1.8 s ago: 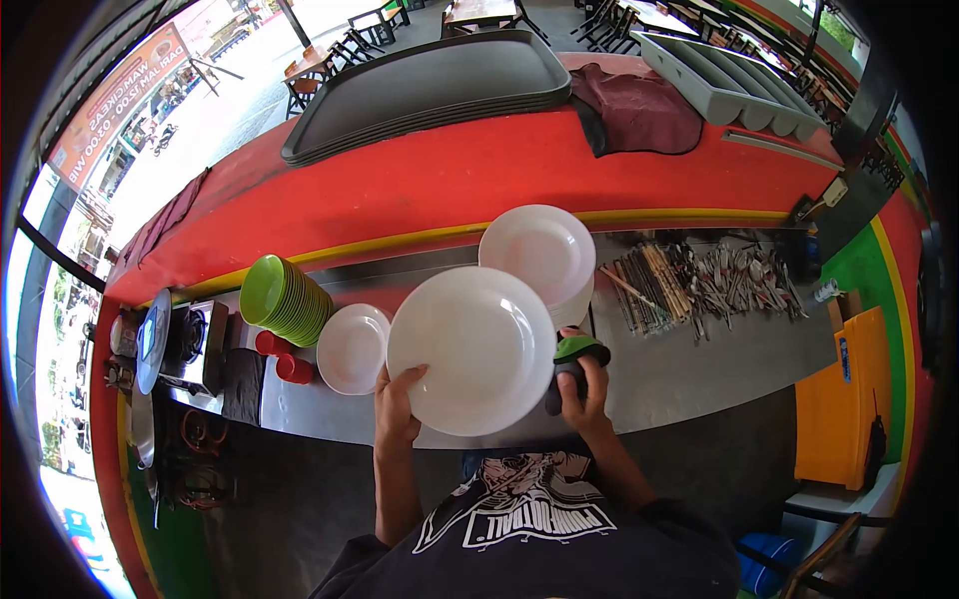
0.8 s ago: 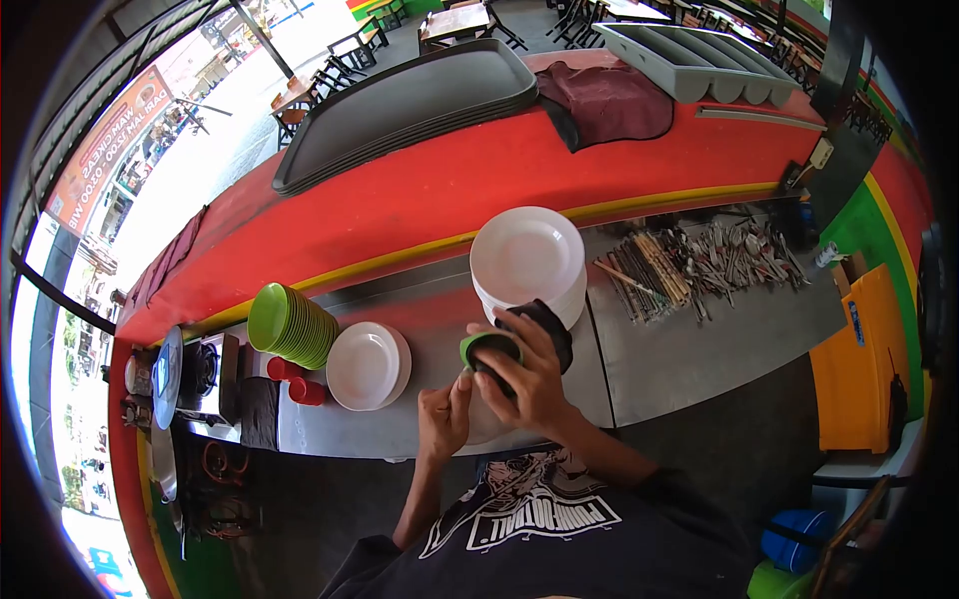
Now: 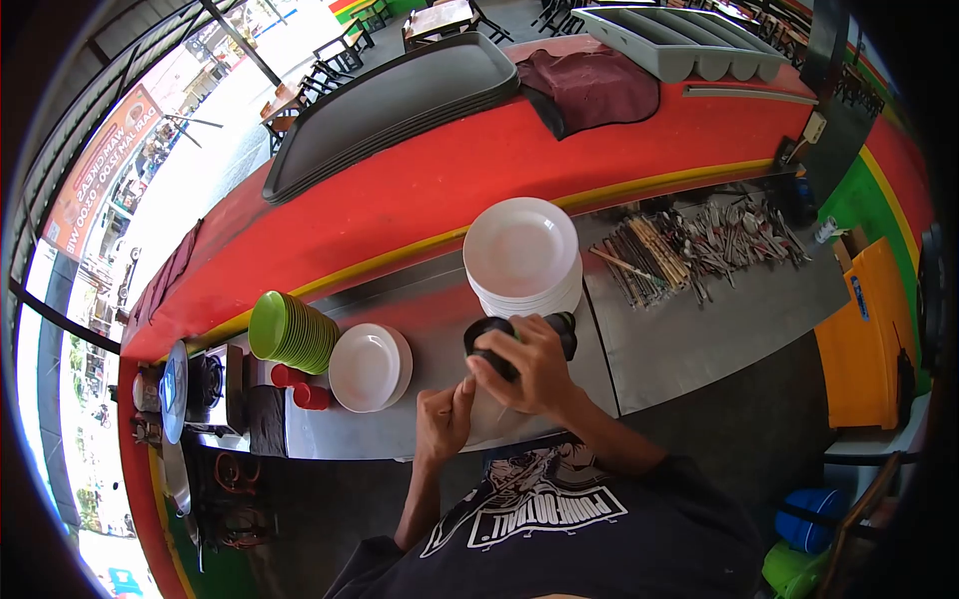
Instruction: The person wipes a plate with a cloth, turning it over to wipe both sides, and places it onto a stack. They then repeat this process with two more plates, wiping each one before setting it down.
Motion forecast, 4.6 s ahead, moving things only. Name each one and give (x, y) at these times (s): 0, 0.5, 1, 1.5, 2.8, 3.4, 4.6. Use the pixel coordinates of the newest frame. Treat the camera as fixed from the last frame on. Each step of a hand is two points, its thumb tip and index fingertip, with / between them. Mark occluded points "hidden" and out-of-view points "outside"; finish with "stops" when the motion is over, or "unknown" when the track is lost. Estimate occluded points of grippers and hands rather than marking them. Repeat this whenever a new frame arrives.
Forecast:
white plate: (498, 401) (484, 360) (496, 403) (484, 362) (505, 417) (483, 350) (486, 365)
dark gray and green cloth: (517, 338) (554, 368) (519, 338) (555, 359) (524, 353) (556, 366) (559, 356)
left hand: (468, 377)/(461, 408) (417, 384)/(432, 414) (468, 372)/(464, 390) (415, 378)/(431, 398) (488, 378)/(480, 397) (410, 381)/(431, 394) (414, 381)/(437, 389)
right hand: (479, 361)/(487, 350) (557, 301)/(543, 318) (479, 363)/(486, 346) (553, 291)/(538, 307) (482, 372)/(491, 360) (566, 298)/(550, 307) (561, 337)/(556, 320)

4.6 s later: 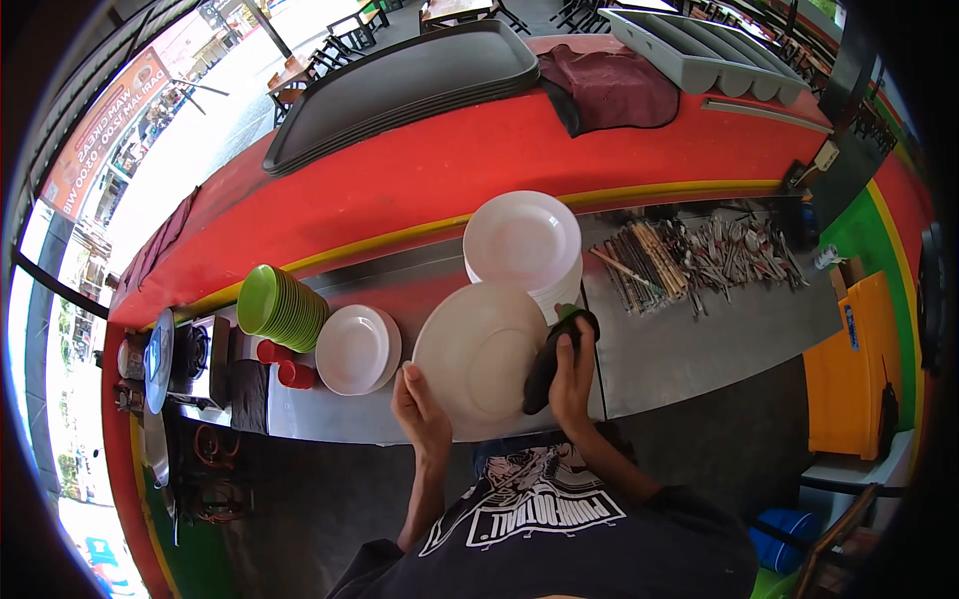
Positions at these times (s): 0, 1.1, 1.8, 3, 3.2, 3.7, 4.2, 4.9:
white plate: (479, 359) (518, 411) (514, 287) (521, 238) stops
dark gray and green cloth: (556, 356) (556, 357) (546, 371) (392, 368) (393, 371) (392, 381) (399, 342) (341, 338)
left hand: (406, 371)/(429, 380) (411, 418)/(444, 406) (474, 315)/(465, 301) (333, 361)/(320, 354) (337, 360)/(319, 350) (340, 359)/(310, 348) (320, 330)/(347, 330) (314, 329)/(335, 338)
right hand: (559, 337)/(555, 320) (580, 351)/(556, 356) (556, 323)/(558, 312) (376, 349)/(399, 334) (380, 351)/(399, 335) (384, 352)/(396, 346) (399, 302)/(417, 298) (331, 366)/(339, 336)

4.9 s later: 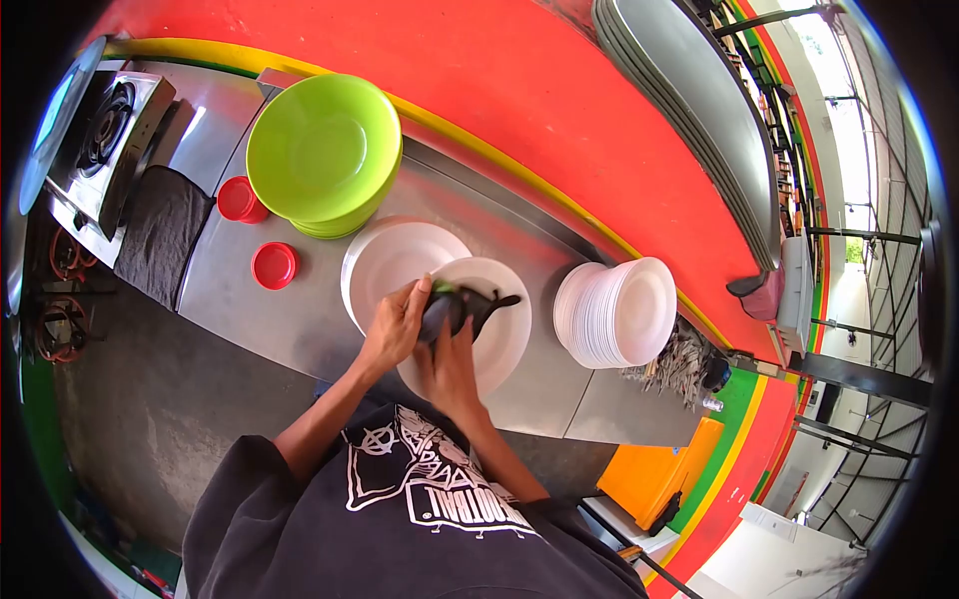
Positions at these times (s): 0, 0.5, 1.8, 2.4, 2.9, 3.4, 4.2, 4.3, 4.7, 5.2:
white plate: (470, 326) (453, 289) (429, 323) (448, 363) (454, 398) (457, 592) outside outside outside outside
dark gray and green cloth: (456, 310) (448, 335) (506, 305) (491, 324) (502, 377) (503, 557) (424, 588) (368, 598) (315, 586) (288, 590)
left hand: (425, 279)/(428, 290) (402, 265)/(412, 282) (376, 271)/(376, 308) (434, 305)/(433, 300) (370, 317)/(390, 332) (393, 490)/(417, 470) (370, 593)/(345, 578) (334, 587)/(315, 574) (222, 560)/(246, 557) (195, 567)/(218, 564)
right hand: (418, 341)/(447, 301) (419, 370)/(442, 328) (493, 325)/(517, 292) (478, 344)/(494, 323) (487, 394)/(511, 372) (535, 575)/(510, 544) (420, 597)/(439, 584) (358, 598)/outside (314, 591)/(328, 589) (281, 591)/(292, 588)

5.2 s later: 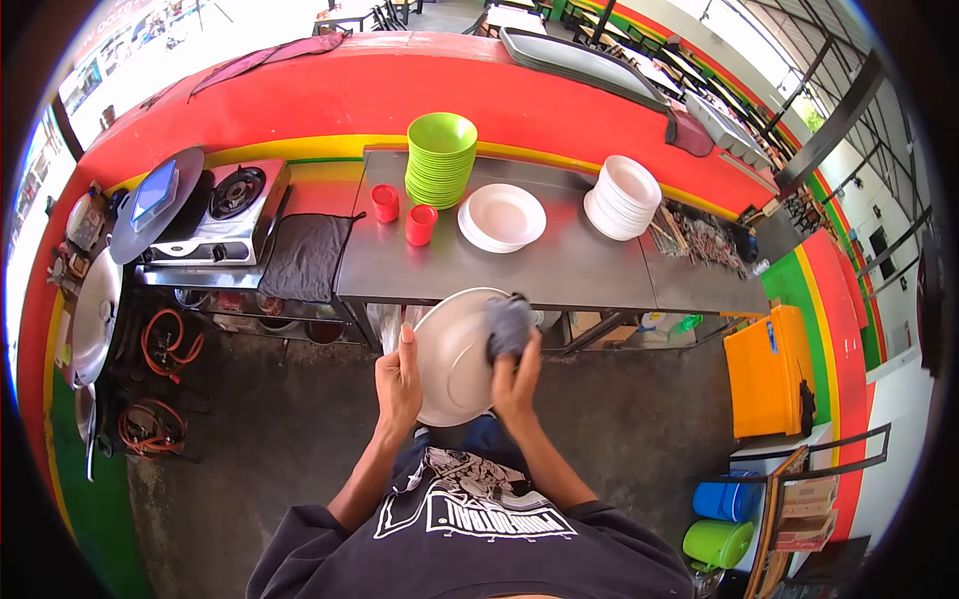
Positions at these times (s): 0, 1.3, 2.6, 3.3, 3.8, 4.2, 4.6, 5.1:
white plate: (462, 356) (459, 362) (612, 290) (626, 204) (629, 189) (632, 181) stops
dark gray and green cloth: (508, 326) (493, 315) (672, 286) (669, 216) (665, 210) (651, 233) (636, 243) (579, 257)
left hand: (405, 329)/(421, 371) (414, 348)/(419, 385) (606, 252)/(602, 253) (621, 186)/(616, 183) (630, 184)/(626, 192) (636, 210)/(633, 217) (570, 232)/(557, 237) (489, 240)/(460, 238)
right hand: (500, 348)/(511, 323) (488, 336)/(488, 315) (671, 292)/(669, 284) (668, 213)/(669, 215) (666, 208)/(665, 208) (655, 232)/(650, 231) (640, 238)/(632, 237) (584, 251)/(575, 254)

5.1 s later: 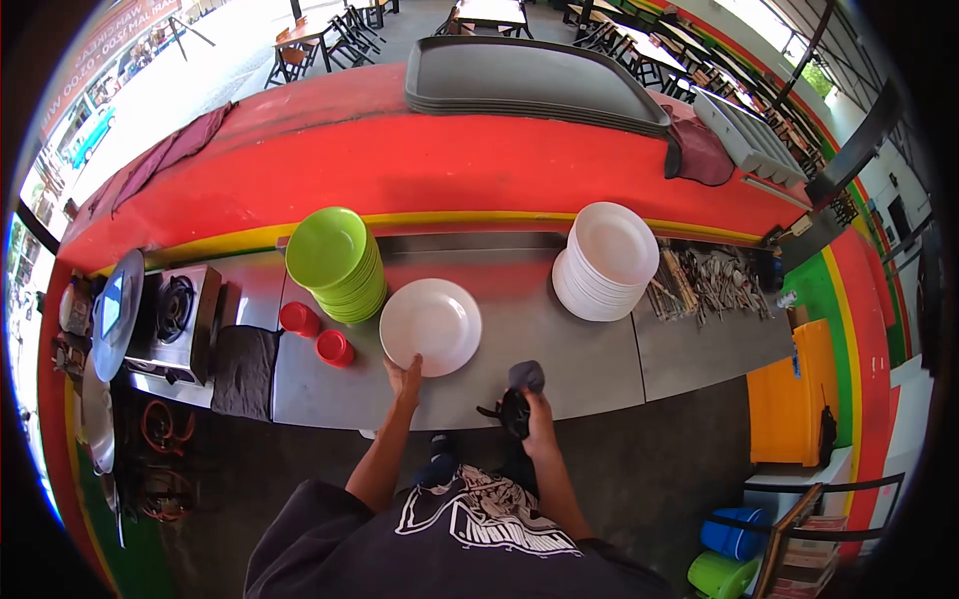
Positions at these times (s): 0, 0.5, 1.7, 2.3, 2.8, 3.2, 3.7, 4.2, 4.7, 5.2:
white plate: (429, 326) (413, 335) (429, 367) (440, 395) (572, 444) (582, 445) (571, 493) (540, 438) (571, 485) (544, 433)
dark gray and green cloth: (518, 395) (508, 417) (422, 416) (467, 420) (587, 383) (616, 431) (579, 469) (588, 422) (560, 465) (597, 424)
left hand: (419, 355)/(389, 349) (388, 358)/(370, 342) (361, 371)/(383, 384) (376, 409)/(396, 403) (543, 447)/(539, 446) (552, 473)/(543, 463) (560, 482)/(558, 472) (489, 463)/(490, 463) (548, 478)/(549, 457) (517, 474)/(502, 462)
right hand: (525, 389)/(514, 389) (514, 409)/(506, 404) (415, 438)/(430, 398) (473, 442)/(480, 405) (587, 404)/(601, 367) (609, 439)/(611, 415) (589, 466)/(583, 452) (573, 431)/(580, 409) (580, 465)/(564, 449) (586, 435)/(599, 412)

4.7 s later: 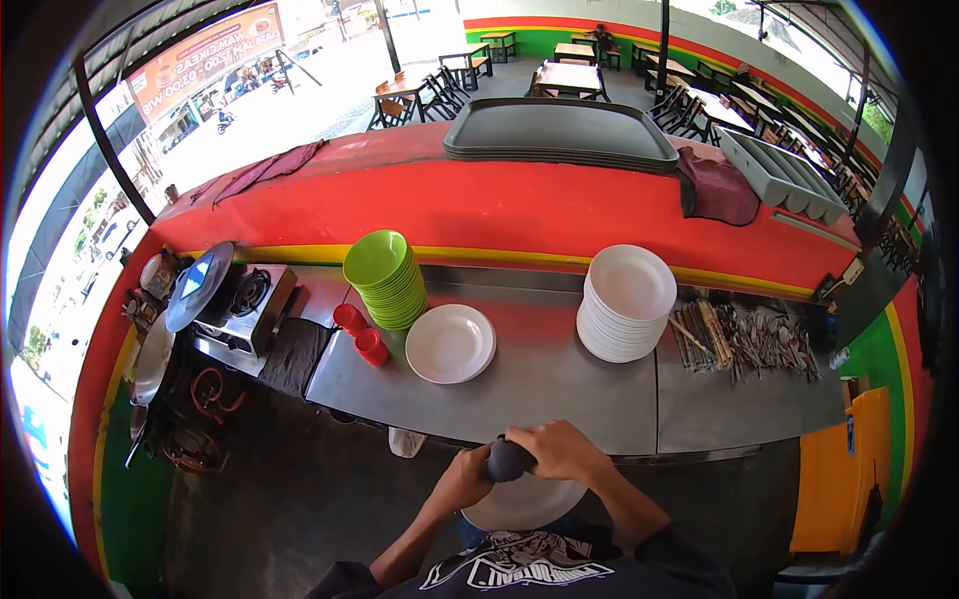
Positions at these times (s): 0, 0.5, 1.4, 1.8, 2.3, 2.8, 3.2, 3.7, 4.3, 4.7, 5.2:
white plate: (523, 491) (495, 417) (552, 468) (518, 445) (583, 462) (571, 486) (531, 453) (528, 447) (521, 408) (553, 452) (524, 407)
dark gray and green cloth: (508, 458) (554, 427) (612, 442) (627, 464) (654, 428) (559, 468) (580, 431) (585, 416) (539, 481) (593, 398) (558, 476)
left hand: (495, 470)/(501, 451) (445, 432)/(440, 424) (519, 457)/(514, 447) (477, 462)/(473, 440) (534, 484)/(534, 467) (539, 474)/(529, 483) (478, 448)/(497, 454) (455, 448)/(479, 452) (440, 438)/(462, 423) (499, 452)/(511, 454) (422, 431)/(447, 442)
right hand: (530, 466)/(514, 442) (538, 433)/(560, 417) (601, 459)/(616, 429) (611, 481)/(614, 451) (647, 426)/(631, 422) (548, 487)/(565, 445) (560, 449)/(580, 411) (567, 436)/(578, 396) (523, 503)/(547, 456) (587, 405)/(585, 386) (576, 449)/(537, 459)

